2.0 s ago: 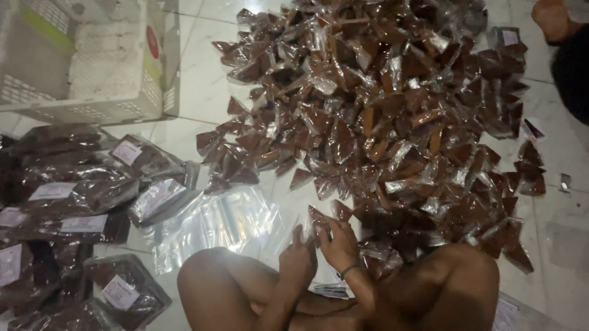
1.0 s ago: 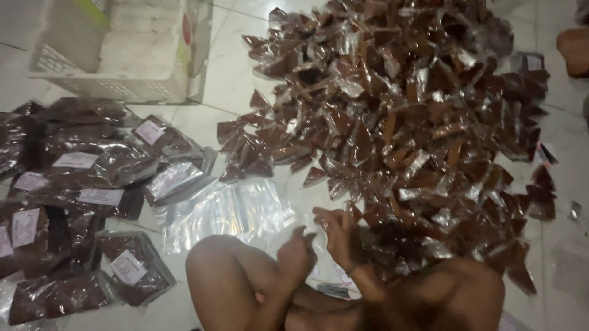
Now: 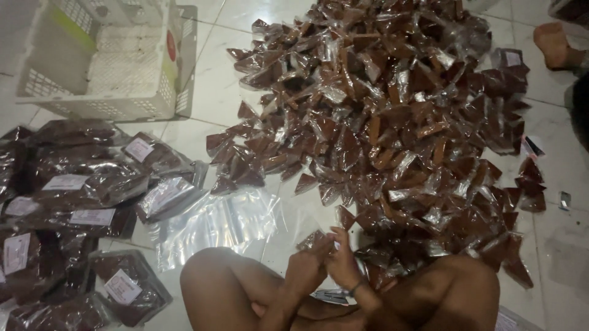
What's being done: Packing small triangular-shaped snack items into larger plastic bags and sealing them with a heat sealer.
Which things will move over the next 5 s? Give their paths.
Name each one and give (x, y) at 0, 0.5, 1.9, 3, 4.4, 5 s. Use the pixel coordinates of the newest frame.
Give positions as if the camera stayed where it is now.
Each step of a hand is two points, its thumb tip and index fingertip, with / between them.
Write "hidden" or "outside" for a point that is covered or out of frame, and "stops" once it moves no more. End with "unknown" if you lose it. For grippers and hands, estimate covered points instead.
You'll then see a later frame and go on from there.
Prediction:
wrapped brown triangular snack: (312, 242) (315, 227) (299, 227) stops
wrapped brown triangular snack: (345, 217) (345, 217) (331, 245) (338, 239) (327, 267) (325, 259)
left hand: (320, 264)/(331, 239) (316, 261)/(322, 250) (325, 257)/(326, 236) (349, 258)/(323, 222) (305, 261)/(299, 244) (294, 260)/(281, 240)
right hand: (322, 255)/(333, 227) (321, 240)/(324, 226) (330, 261)/(326, 237) (360, 246)/(353, 219) (335, 284)/(335, 263) (325, 274)/(332, 254)

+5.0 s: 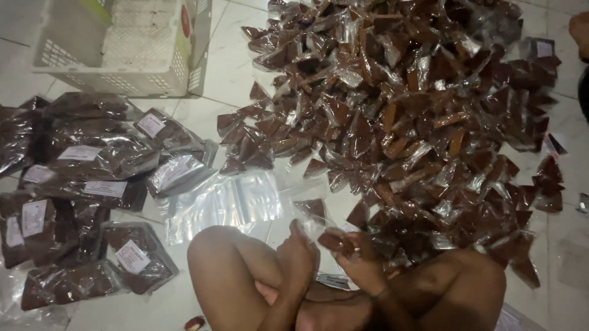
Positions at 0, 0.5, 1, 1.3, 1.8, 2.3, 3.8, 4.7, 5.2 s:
clear plastic packing bag: (309, 217) (310, 213) (301, 208) (316, 212) (318, 210) (310, 208) stops
wrapped brown triangular snack: (311, 208) (311, 208) (311, 208) (319, 205) (320, 203) (310, 199) (312, 190) stops
wrapped brown triangular snack: (335, 242) (329, 231) (312, 223) (317, 217) (324, 215) (311, 214) (314, 207) stops
wrapped brown triangular snack: (358, 215) (358, 215) (358, 215) (358, 215) (358, 215) (358, 215) (326, 238) (321, 234) (329, 253)
wrapped brown triangular snack: hidden hidden hidden hidden hidden hidden hidden (369, 228) (339, 252)
left hand: (304, 240)/(291, 221) (309, 243)/(293, 221) (310, 240)/(296, 217) (320, 217)/(308, 198) (321, 233)/(318, 210) (322, 234)/(317, 228) (314, 223)/(336, 218) (321, 219)/(336, 220) (318, 216)/(348, 234)
right hand: (334, 256)/(342, 237) (325, 246)/(337, 228) (312, 234)/(308, 229) (316, 229)/(318, 217) (325, 234)/(331, 211) (332, 238)/(325, 218) (382, 210)/(374, 198) (372, 237)/(359, 217) (337, 261)/(326, 240)

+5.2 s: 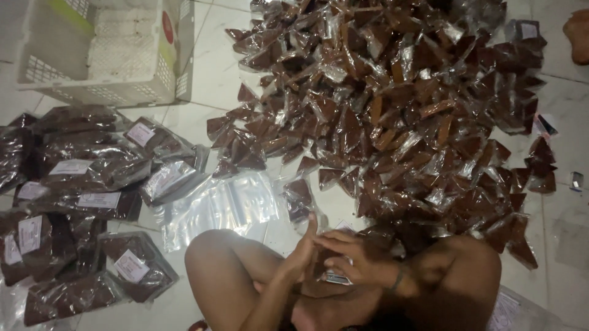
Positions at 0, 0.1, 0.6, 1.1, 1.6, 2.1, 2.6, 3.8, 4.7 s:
clear plastic packing bag: (299, 202) (299, 202) (296, 196) (295, 200) (293, 201) (300, 209) (300, 207) (293, 191) (293, 191)
wrapped brown triangular snack: (297, 190) (297, 190) (297, 190) (297, 190) (297, 190) (297, 190) (295, 188) (282, 176) (282, 176)
wrapped brown triangular snack: (319, 250) (319, 246) (328, 216) (331, 243) (321, 227) (309, 220) (301, 214) (289, 198) (289, 198)
wrapped brown triangular snack: (329, 248) (329, 244) (334, 219) (336, 247) (325, 230) (313, 224) (305, 219) hidden hidden
wrapped brown triangular snack: hidden hidden hidden hidden hidden hidden (350, 185) (326, 183) (318, 233)
left hand: (306, 214)/(338, 230) (304, 219)/(322, 227) (314, 234)/(313, 213) (312, 247)/(310, 245) (320, 242)/(317, 216) (322, 255)/(330, 237) (321, 261)/(320, 238) (312, 226)/(308, 210) (286, 217)/(316, 213)
right hand: (327, 257)/(315, 237) (329, 252)/(318, 227) (338, 226)/(327, 206) (339, 255)/(337, 223) (323, 239)/(329, 218) (321, 230)/(331, 204) (322, 240)/(315, 210) (337, 214)/(322, 196) (318, 243)/(315, 217)

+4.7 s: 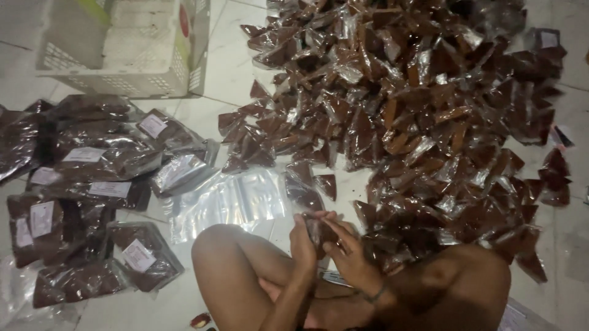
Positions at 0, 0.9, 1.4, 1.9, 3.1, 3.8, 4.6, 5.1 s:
clear plastic packing bag: (303, 190) (298, 198) (303, 200) (300, 198) (292, 198) (293, 210) (302, 203) (302, 203)
wrapped brown triangular snack: (298, 173) (298, 173) (298, 173) (298, 173) (280, 176) (282, 190) hidden hidden
wrapped brown triangular snack: (305, 196) (305, 196) (305, 196) (305, 196) (289, 197) (292, 211) hidden hidden
wrapped brown triangular snack: (318, 232) (342, 254) (335, 247) (318, 236) (302, 214) (302, 225) hidden hidden
wrapped brown triangular snack: (327, 234) (344, 265) (341, 250) (322, 240) (306, 218) (306, 229) hidden hidden
white paper label: hidden hidden hidden hidden hidden (338, 265) (346, 244) (344, 247)
left hand: (296, 217)/(326, 214) (320, 242)/(318, 228) (309, 251)/(296, 227) (314, 252)/(302, 228) (321, 241)/(321, 223) (319, 246)/(315, 243) (337, 250)/(332, 236) (334, 248)/(341, 251)
right hand: (326, 244)/(325, 218) (353, 278)/(352, 259) (332, 259)/(341, 240) (320, 234)/(329, 227) (326, 236)/(318, 219) (320, 229)/(314, 220) (351, 244)/(349, 241) (347, 242)/(353, 249)

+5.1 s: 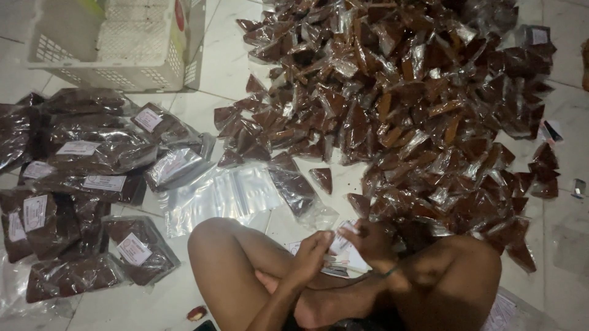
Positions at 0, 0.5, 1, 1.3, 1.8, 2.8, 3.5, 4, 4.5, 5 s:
clear plastic packing bag: (298, 194) (298, 194) (301, 196) (300, 202) (298, 201) (297, 203) (302, 211) (307, 217) (311, 218) (303, 201)
white paper label: (341, 238) (341, 241) (316, 224) (323, 228) (314, 228) (312, 221) (314, 226) (314, 223) (306, 217) (308, 203)
left hand: (331, 239)/(338, 242) (330, 249)/(331, 253) (326, 239)/(323, 236) (334, 251)/(335, 252) (328, 250)/(329, 246) (335, 252)/(317, 233) (297, 209)/(291, 203) (304, 216)/(284, 195) (304, 211)/(288, 194) (315, 209)/(297, 190)
right hand: (344, 233)/(351, 240) (345, 243)/(349, 247) (326, 230)/(327, 231) (322, 218)/(324, 225) (324, 234)/(323, 223) (316, 226)/(320, 205) (313, 227)/(317, 208) (320, 237)/(325, 210) (311, 234)/(319, 216) (320, 240)/(318, 221)

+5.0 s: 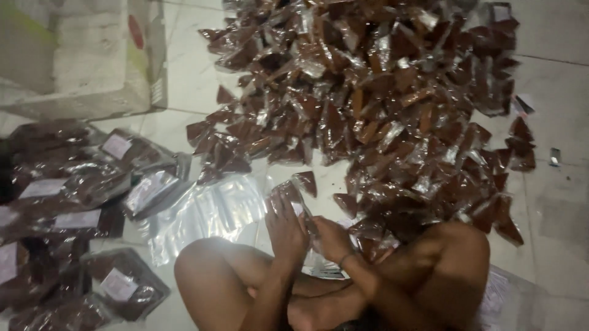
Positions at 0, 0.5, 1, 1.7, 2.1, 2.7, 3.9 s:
clear plastic packing bag: (291, 208) (299, 199) stops
white paper label: (296, 209) (300, 200) (304, 191) (300, 201) stops
wrapped brown triangular snack: hidden hidden (370, 152) (327, 235) (316, 236) (314, 225) (326, 228)
wrapped brown triangular snack: hidden hidden hidden (336, 196) (333, 201) (351, 212) (333, 226)
left hand: (304, 214)/(284, 197) (311, 200)/(292, 183) (334, 205)/(311, 177) (338, 250)/(325, 219) (315, 233)/(322, 218) (314, 224)/(320, 213) (316, 229)/(326, 211)
right hand: (313, 244)/(309, 225) (340, 223)/(339, 217) (369, 161)/(367, 142) (332, 232)/(328, 225) (340, 208)/(332, 190) (350, 228)/(350, 207) (331, 234)/(327, 211)

